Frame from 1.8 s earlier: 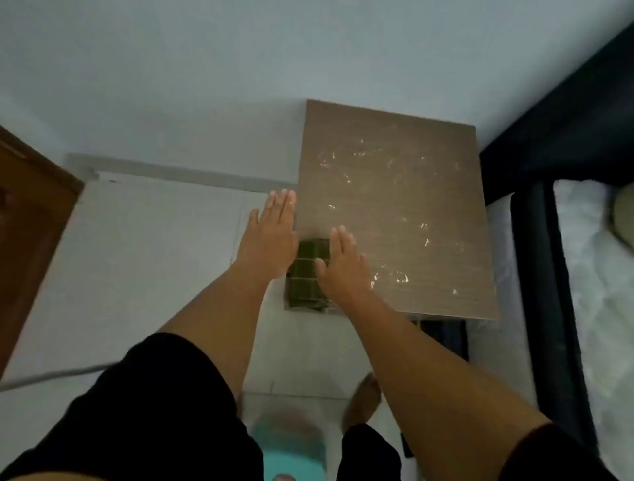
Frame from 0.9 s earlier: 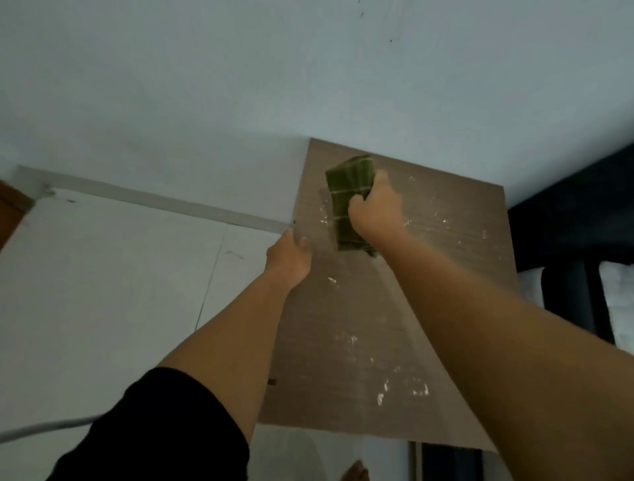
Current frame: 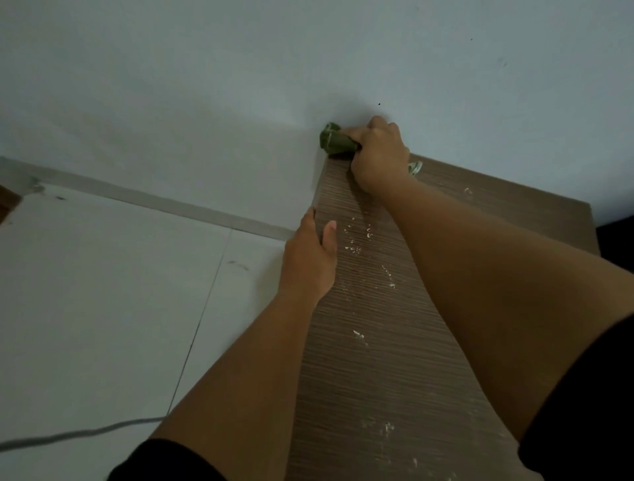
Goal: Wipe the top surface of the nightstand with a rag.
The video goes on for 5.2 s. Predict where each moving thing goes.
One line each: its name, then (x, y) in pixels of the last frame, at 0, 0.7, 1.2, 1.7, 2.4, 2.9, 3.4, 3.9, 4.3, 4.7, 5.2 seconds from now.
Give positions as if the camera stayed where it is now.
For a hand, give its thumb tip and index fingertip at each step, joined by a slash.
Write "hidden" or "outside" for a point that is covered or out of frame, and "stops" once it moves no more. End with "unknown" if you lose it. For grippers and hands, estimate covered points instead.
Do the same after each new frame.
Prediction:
green checked rag: (347, 144) (320, 277) outside outside (435, 273) (424, 155) (391, 156) (401, 221) (391, 330) outside outside
left hand: (331, 218)/(313, 203) (245, 275)/(293, 289) (218, 380)/(280, 394) (252, 438)/(295, 441) (345, 301)/(339, 256) (365, 253)/(363, 195) (365, 250)/(365, 191) (361, 246)/(350, 195) (323, 291)/(340, 250) (337, 383)/(340, 314) (348, 448)/(345, 366)
right hand: (364, 149)/(339, 127) (335, 278)/(311, 247) outside/(273, 447) outside (452, 262)/(409, 234) (436, 160)/(413, 136) (403, 162)/(379, 135) (409, 221)/(393, 212) (404, 323)/(369, 294) (396, 480)/(359, 446) outside

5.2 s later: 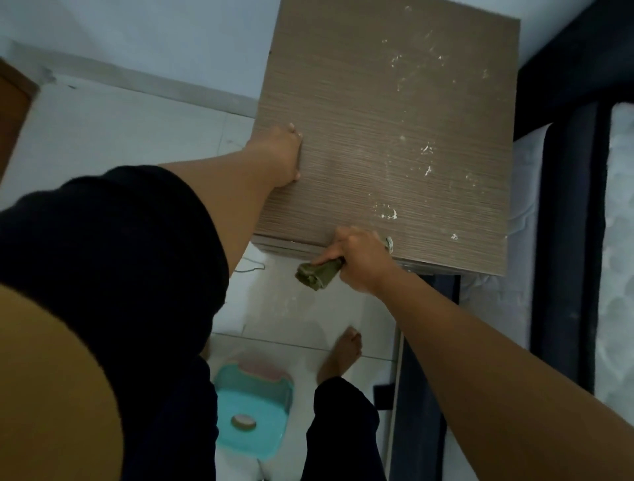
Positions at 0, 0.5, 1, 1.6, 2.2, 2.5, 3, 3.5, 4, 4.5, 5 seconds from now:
green checked rag: (326, 271) (379, 115) outside outside (387, 40) (379, 91) (366, 187) (362, 253) (387, 214) (444, 52) (443, 5)
left hand: (298, 173)/(297, 128) (327, 116)/(322, 85) (357, 53)/(360, 24) (355, 42)/(358, 14) (351, 44)/(353, 19) (351, 63)/(353, 40) (349, 132)/(351, 98) (359, 174)/(352, 127) (366, 155)/(363, 118) (398, 81)/(398, 52) (403, 52)/(403, 22)
right hand: (339, 257)/(307, 252) (395, 116)/(370, 108) outside outside (400, 42)/(386, 24) (396, 91)/(377, 75) (379, 188)/(358, 172) (372, 253)/(354, 240) (403, 212)/(380, 195) (455, 50)/(443, 32) (453, 3)/outside

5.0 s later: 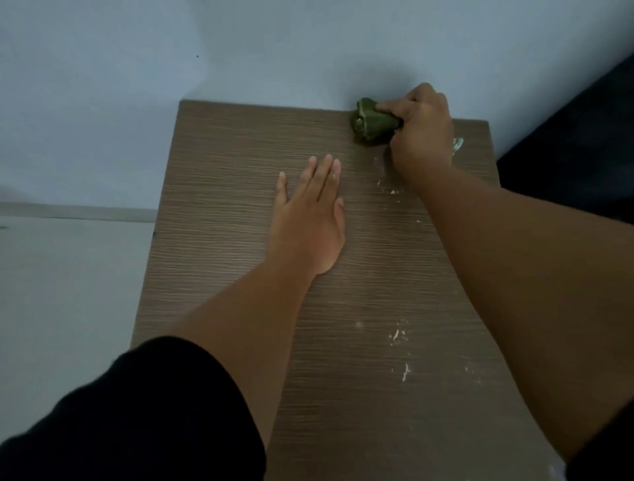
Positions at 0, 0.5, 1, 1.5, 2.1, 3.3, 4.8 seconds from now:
green checked rag: (381, 124) (375, 152) (378, 276) (395, 450) outside (461, 145) (458, 276)
left hand: (339, 195)/(332, 156) (335, 194)/(330, 155) (331, 218)/(327, 181) (336, 317)/(333, 263) (361, 398)/(354, 324) (408, 194)/(406, 156) (407, 221)/(392, 184)
right hand: (393, 123)/(381, 102) (393, 158)/(370, 136) (400, 277)/(368, 254) (419, 453)/(386, 423) outside (487, 140)/(457, 124) (480, 286)/(443, 258)

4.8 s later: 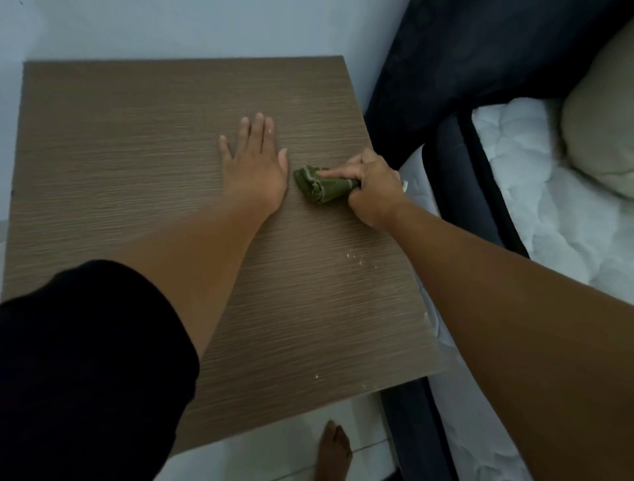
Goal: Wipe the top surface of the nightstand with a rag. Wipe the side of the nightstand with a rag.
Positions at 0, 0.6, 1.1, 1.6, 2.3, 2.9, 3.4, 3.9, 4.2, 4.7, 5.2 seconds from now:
green checked rag: (334, 185) (351, 275) (367, 360) (304, 441) (444, 395) (443, 384) (399, 409) (271, 445) (169, 467) outside (107, 479)
left hand: (282, 147)/(265, 118) (294, 208)/(280, 169) (296, 263)/(281, 209) (299, 304)/(283, 239) (422, 321)/(426, 279) (418, 321)/(429, 282) (321, 330)/(329, 283) (176, 375)/(183, 318) (117, 390)/(122, 331) (26, 429)/(69, 393) (17, 461)/(18, 449)
right hand: (354, 191)/(317, 172) (374, 277)/(333, 259) (391, 373)/(351, 340) (331, 459)/(294, 422) (436, 387)/(456, 380) (437, 384)/(463, 368) (394, 397)/(399, 422) (277, 444)/(270, 450) (185, 477)/(169, 464) outside outside/(97, 454)

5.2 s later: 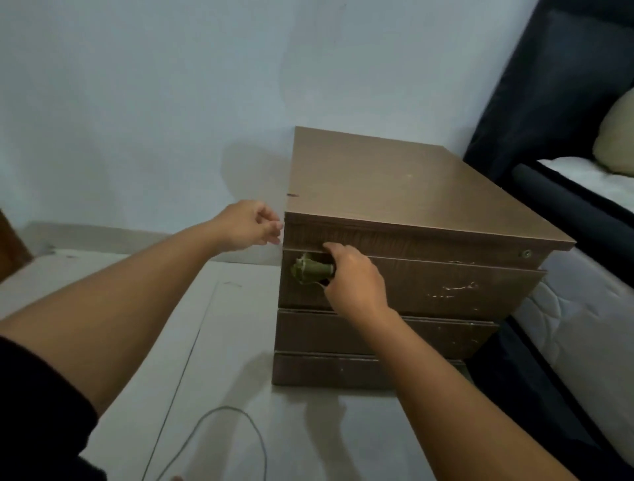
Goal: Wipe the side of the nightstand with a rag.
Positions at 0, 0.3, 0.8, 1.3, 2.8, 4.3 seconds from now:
green checked rag: (317, 270) (319, 274) (341, 286) (292, 277) (543, 289) (518, 300)
brown wooden top drawer: (408, 288) (407, 288) (423, 319) (420, 315) (408, 311) (404, 289)
left hand: (283, 225)/(279, 226) (282, 244)/(280, 245) (283, 259)/(281, 255) (271, 274)/(286, 270) (397, 280)/(394, 281) (396, 258)/(431, 206)
right hand: (323, 280)/(324, 238) (326, 278)/(323, 244) (352, 272)/(326, 259) (300, 278)/(273, 259) (563, 313)/(547, 279) (522, 289)/(532, 288)

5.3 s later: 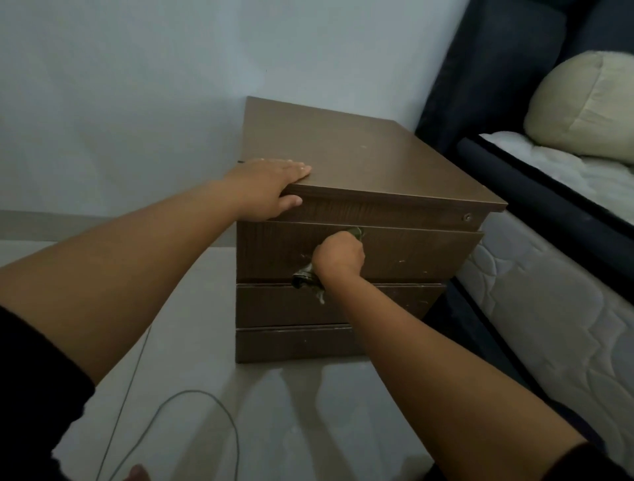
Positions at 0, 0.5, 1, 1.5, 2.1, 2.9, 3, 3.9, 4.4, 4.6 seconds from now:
green checked rag: (325, 264) (240, 262) (211, 262) (243, 252) (234, 255) (251, 261) (255, 261) (324, 268) (390, 270) (419, 269)
left hand: (301, 196)/(311, 160) (271, 182)/(281, 161) (262, 193)/(273, 160) (263, 212)/(272, 159) (273, 212)/(276, 155) (271, 215)/(275, 155) (270, 215)/(274, 156) (299, 223)/(314, 164) (346, 225)/(367, 171) (362, 227)/(384, 172)
right hand: (328, 244)/(329, 248) (245, 239)/(265, 235) (227, 279)/(210, 242) (235, 271)/(231, 260) (246, 272)/(229, 259) (266, 297)/(248, 266) (268, 298)/(254, 269) (332, 291)/(320, 265) (392, 290)/(386, 262) (419, 284)/(417, 262)

